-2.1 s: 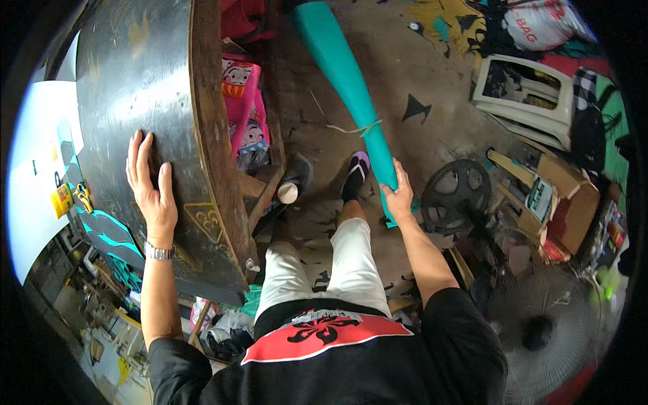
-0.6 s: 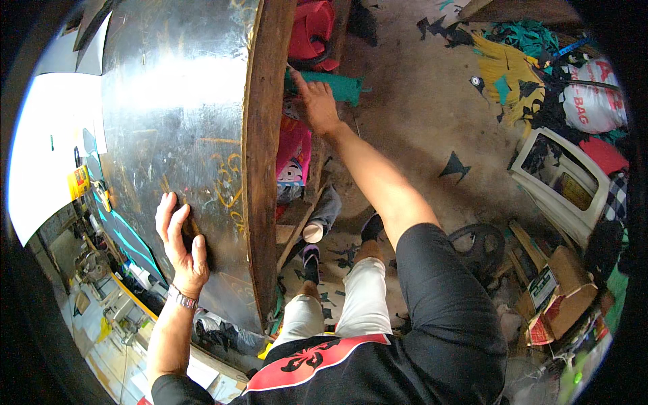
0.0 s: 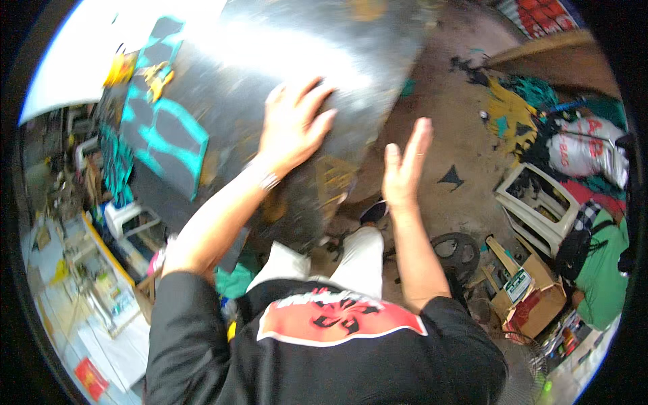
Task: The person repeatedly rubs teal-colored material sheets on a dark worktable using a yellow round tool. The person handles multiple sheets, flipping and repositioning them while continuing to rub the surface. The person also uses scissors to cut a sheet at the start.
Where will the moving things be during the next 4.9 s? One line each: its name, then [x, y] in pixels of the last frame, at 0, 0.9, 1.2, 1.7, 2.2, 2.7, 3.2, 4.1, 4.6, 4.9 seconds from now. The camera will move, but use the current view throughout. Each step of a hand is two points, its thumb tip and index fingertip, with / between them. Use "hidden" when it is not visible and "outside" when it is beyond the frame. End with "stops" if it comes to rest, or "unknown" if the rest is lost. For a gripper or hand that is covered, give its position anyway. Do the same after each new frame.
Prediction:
large teal sheet with black insole shapes: [160, 116] [160, 116] [160, 116] [173, 97] [193, 108] [207, 123] [195, 122] [216, 112] [168, 107] [172, 103]
yellow and black scissors: [155, 77] [155, 77] [155, 77] [152, 74] [179, 68] [236, 47] [162, 46] [169, 166] [174, 192] [174, 182]
yellow plastic jar: [120, 69] [120, 69] [120, 69] [120, 69] [120, 69] [120, 69] [129, 55] [110, 70] stops
stained yellow jar lid: [111, 68] [111, 68] [111, 68] [111, 68] [111, 68] [111, 68] [124, 50] [102, 69] stops
left hand: [326, 115]/[327, 88] [184, 200]/[187, 193] [155, 143]/[152, 136] [152, 105]/[144, 97] [160, 79]/[158, 65] [141, 88]/[130, 74] [138, 58]/[112, 48] [173, 176]/[183, 169] [129, 141]/[115, 129] [171, 175]/[166, 167]
right hand: [386, 145]/[417, 121] [343, 163]/[355, 131] [333, 161]/[346, 123] [182, 81]/[172, 61] [207, 83]/[203, 56] [262, 62]/[277, 42] [181, 48]/[184, 31] [194, 165]/[208, 143] [188, 196]/[204, 185] [192, 182]/[201, 189]

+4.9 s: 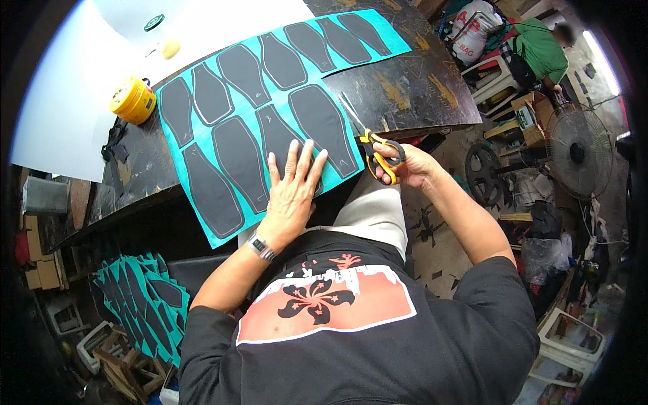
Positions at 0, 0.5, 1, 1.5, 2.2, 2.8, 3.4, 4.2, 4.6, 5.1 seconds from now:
large teal sheet with black insole shapes: [258, 119] [259, 128] [262, 144] [269, 158] [267, 160] [268, 154] [269, 103] stops
yellow and black scissors: [368, 139] [357, 146] [357, 152] [353, 124] [342, 108] [333, 66] [255, 121] [117, 143] [114, 163] [114, 163]
left hand: [307, 197]/[324, 153] [297, 213]/[313, 176] [286, 242]/[306, 209] [275, 260]/[305, 231] [278, 270]/[298, 242] [275, 261]/[302, 233] [253, 131]/[258, 99] [123, 143]/[116, 144] [201, 91]/[201, 75] [205, 74]/[217, 56]
right hand: [373, 144]/[376, 158] [365, 148]/[366, 170] [359, 147]/[358, 170] [361, 116]/[359, 150] [344, 100]/[346, 130] [336, 62]/[335, 76] [309, 134]/[301, 116] [287, 132]/[294, 90] [238, 66]/[224, 59] [221, 104]/[223, 84]

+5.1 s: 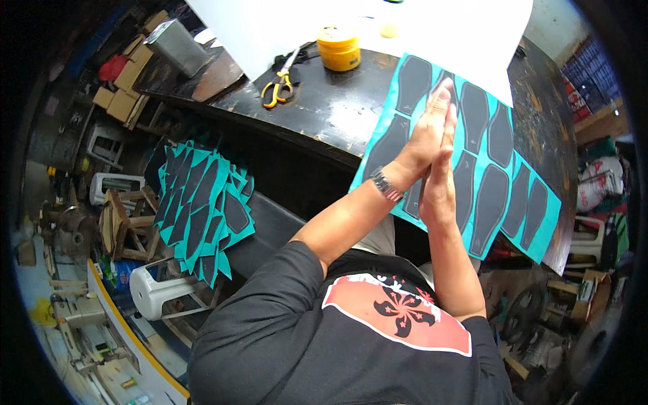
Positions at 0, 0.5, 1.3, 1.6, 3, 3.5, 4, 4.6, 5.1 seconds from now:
large teal sheet with black insole shapes: [446, 150] [446, 150] [439, 129] [449, 104] [484, 122] [478, 125] stops
small teal sheet with three black insole shapes: [529, 208] [529, 208] [523, 210] [569, 225] [354, 129] [347, 128] stops
yellow plastic jar: [339, 51] [339, 51] [339, 51] [339, 51] [339, 51] [339, 61] [338, 59] [484, 175] [527, 209]
stained yellow jar lid: [337, 35] [337, 35] [337, 35] [337, 35] [337, 35] [332, 41] [332, 38] [514, 165] [550, 212]
left hand: [442, 95]/[449, 83] [370, 108]/[369, 93] [358, 136]/[366, 106] [385, 57]/[403, 40] [447, 216]/[468, 179] [448, 222]/[470, 188] [452, 208]/[467, 188] [470, 166]/[482, 162] [521, 214]/[520, 181]
right hand: [455, 139]/[440, 110] [406, 232]/[427, 157] [553, 238]/[572, 232] [591, 250]/[611, 250] [406, 116]/[427, 85] [305, 49]/[318, 19] [314, 47]/[323, 25] [499, 156]/[499, 127] [538, 210]/[551, 182]

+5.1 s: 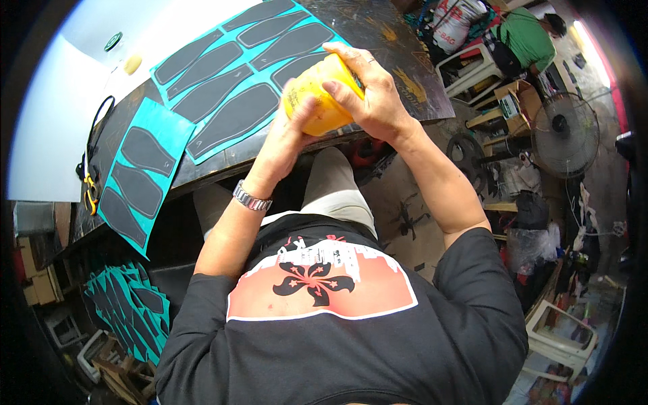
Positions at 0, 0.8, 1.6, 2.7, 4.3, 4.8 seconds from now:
yellow plastic jar: [320, 98] [343, 111] [344, 109] [341, 121] [342, 124] [329, 95]
stained yellow jar lid: [349, 76] [340, 80] outside [339, 109] [347, 108] [336, 80]
left hand: [314, 109]/[303, 78] [352, 140]/[321, 82] [353, 139]/[328, 84] [349, 130]/[325, 89] unknown
right hand: [322, 90]/[326, 49] [327, 94]/[320, 78] outside [323, 141]/[305, 84] [343, 63]/[339, 54] [364, 56]/[381, 33]

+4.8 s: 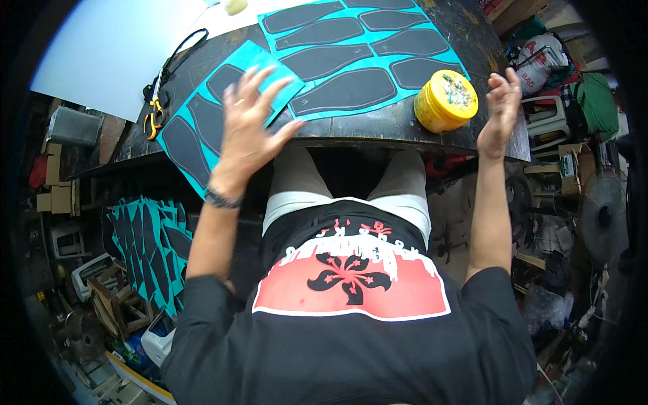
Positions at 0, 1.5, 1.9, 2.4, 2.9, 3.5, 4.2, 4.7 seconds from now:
large teal sheet with black insole shapes: [359, 56] [420, 8] [405, 64] [404, 77] stops
yellow plastic jar: [443, 104] [519, 161] [538, 160] [492, 111] [455, 20] [487, 91] [468, 95] [515, 110]
stained yellow jar lid: [454, 93] [536, 167] [554, 169] [505, 106] [461, 10] [498, 84] [478, 89] [526, 104]
left hand: [303, 126]/[294, 82] outside [339, 2]/outside [418, 126]/[427, 99] [416, 135]/[428, 112] [359, 75]/[368, 52] [349, 68]/[357, 46] [352, 72]/[360, 50]
right hand: [487, 83]/[500, 67] [511, 161]/[544, 151] [526, 161]/[562, 153] [478, 119]/[500, 89] [446, 17]/[453, 4] [467, 90]/[484, 62] [446, 100]/[468, 77] [503, 101]/[524, 87]

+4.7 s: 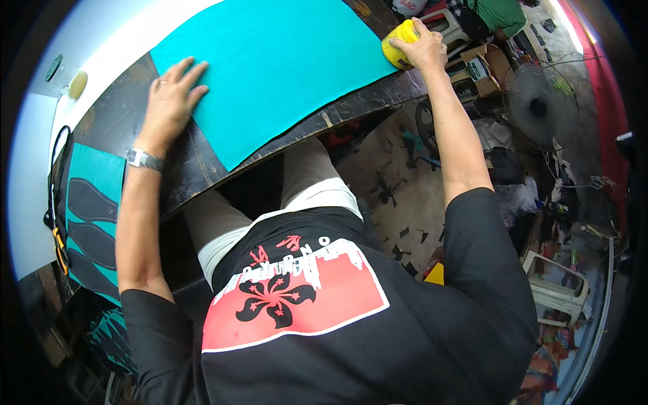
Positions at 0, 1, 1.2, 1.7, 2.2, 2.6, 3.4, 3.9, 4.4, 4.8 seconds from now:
large teal sheet with black insole shapes: [271, 69] [271, 69] [271, 69] [259, 71] [273, 73] [287, 64] [274, 78] [274, 78] [266, 85] [266, 89]
yellow plastic jar: [403, 46] [308, 55] [165, 125] [286, 21] [309, 11] [258, 27] [189, 99] [338, 21] [332, 6] [177, 52]
stained yellow jar lid: [413, 35] [314, 43] [163, 110] [292, 9] outside [263, 17] [189, 87] [346, 8] outside [173, 33]
left hand: [208, 94]/[207, 65] [236, 179]/[238, 159] [233, 175]/[232, 166] [240, 174]/[240, 162] [243, 169]/[232, 171] [273, 162]/[279, 119] [267, 177]/[272, 146] [261, 183]/[278, 139] [260, 199]/[281, 150] [265, 192]/[285, 144]
right hand: [386, 42]/[407, 18] [290, 75]/[305, 31] [184, 141]/[161, 100] [265, 41]/[280, 3] [294, 17]/outside [243, 53]/[258, 7] [203, 111]/[185, 66] [316, 26]/outside [317, 6]/outside [176, 58]/[170, 25]

